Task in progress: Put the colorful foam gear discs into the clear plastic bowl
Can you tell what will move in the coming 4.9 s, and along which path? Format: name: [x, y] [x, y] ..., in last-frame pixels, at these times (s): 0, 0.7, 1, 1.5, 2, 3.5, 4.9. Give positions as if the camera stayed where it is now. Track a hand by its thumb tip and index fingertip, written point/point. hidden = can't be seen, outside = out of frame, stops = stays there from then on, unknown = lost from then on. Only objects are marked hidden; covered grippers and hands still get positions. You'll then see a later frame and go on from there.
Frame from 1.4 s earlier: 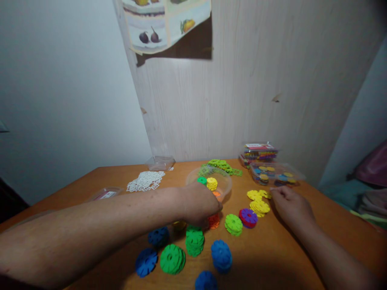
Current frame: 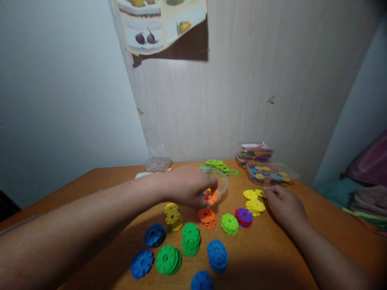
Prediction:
orange foam gear disc: hidden [208, 215] [208, 215] [208, 215] [209, 215] [207, 214] [211, 183]
left hand: [208, 206]/[212, 194] [210, 197]/[214, 186] [210, 194]/[213, 187] [204, 231]/[205, 215] [204, 228]/[205, 214] [207, 221]/[210, 210] [209, 191]/[212, 181]

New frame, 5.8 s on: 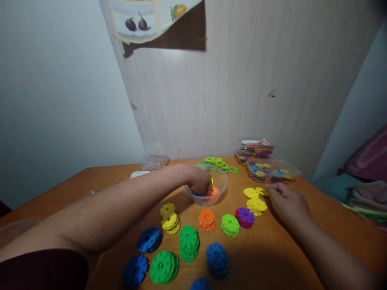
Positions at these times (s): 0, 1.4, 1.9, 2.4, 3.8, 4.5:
left hand: [201, 199]/[205, 203] [200, 196]/[205, 201] [201, 198]/[201, 201] [202, 202]/[206, 202] [204, 231]/[204, 219] [204, 228]/[202, 218]

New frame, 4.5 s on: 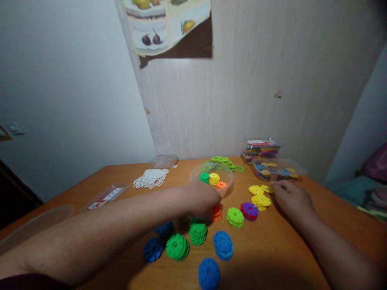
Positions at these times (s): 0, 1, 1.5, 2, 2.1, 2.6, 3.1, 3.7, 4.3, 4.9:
orange foam gear disc: [216, 209] [222, 181] [222, 184] [222, 184] [222, 184] [222, 184] [222, 184] hidden hidden hidden
orange foam gear disc: hidden [214, 210] [214, 210] [214, 210] [214, 210] [216, 211] [215, 209] [219, 171] [222, 183] [222, 183]
left hand: [211, 218]/[210, 210] [219, 188]/[223, 181] [219, 187]/[222, 174] [217, 211]/[215, 199] [217, 222]/[212, 206] [213, 219]/[209, 209] [211, 223]/[209, 208] [216, 179]/[218, 170] [220, 183]/[220, 173] [214, 185]/[218, 183]

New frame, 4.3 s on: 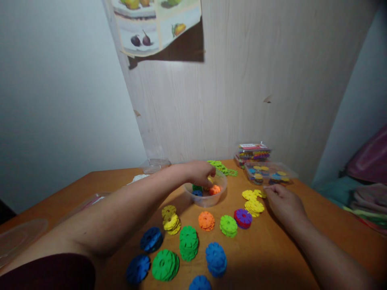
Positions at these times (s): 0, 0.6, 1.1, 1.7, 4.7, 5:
left hand: [213, 190]/[213, 178] [206, 191]/[211, 189] [210, 196]/[211, 196] [196, 183]/[201, 183] [154, 192]/[153, 201] [154, 192]/[154, 201]

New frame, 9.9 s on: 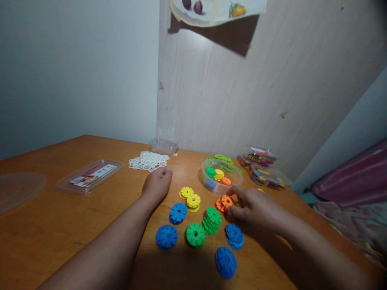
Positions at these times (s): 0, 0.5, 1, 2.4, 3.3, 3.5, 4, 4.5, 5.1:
orange foam gear disc: [227, 201] [228, 176] [226, 181] [226, 181] hidden hidden hidden hidden hidden
orange foam gear disc: [221, 205] [221, 205] [221, 205] [226, 202] [226, 181] [226, 181] [226, 181] [226, 181] hidden
orange foam gear disc: hidden hidden hidden [221, 205] [221, 205] [221, 205] [221, 205] [225, 199] [228, 176]
left hand: [170, 172]/[169, 179] [170, 172]/[169, 180] [170, 171]/[168, 180] [173, 163]/[186, 172] stops
right hand: [232, 207]/[229, 199] [232, 180]/[230, 174] [236, 177]/[234, 175] [231, 211]/[230, 204] [232, 177]/[232, 170] [237, 185]/[238, 185] [228, 213]/[228, 205] [229, 206]/[229, 196] [232, 180]/[230, 172]

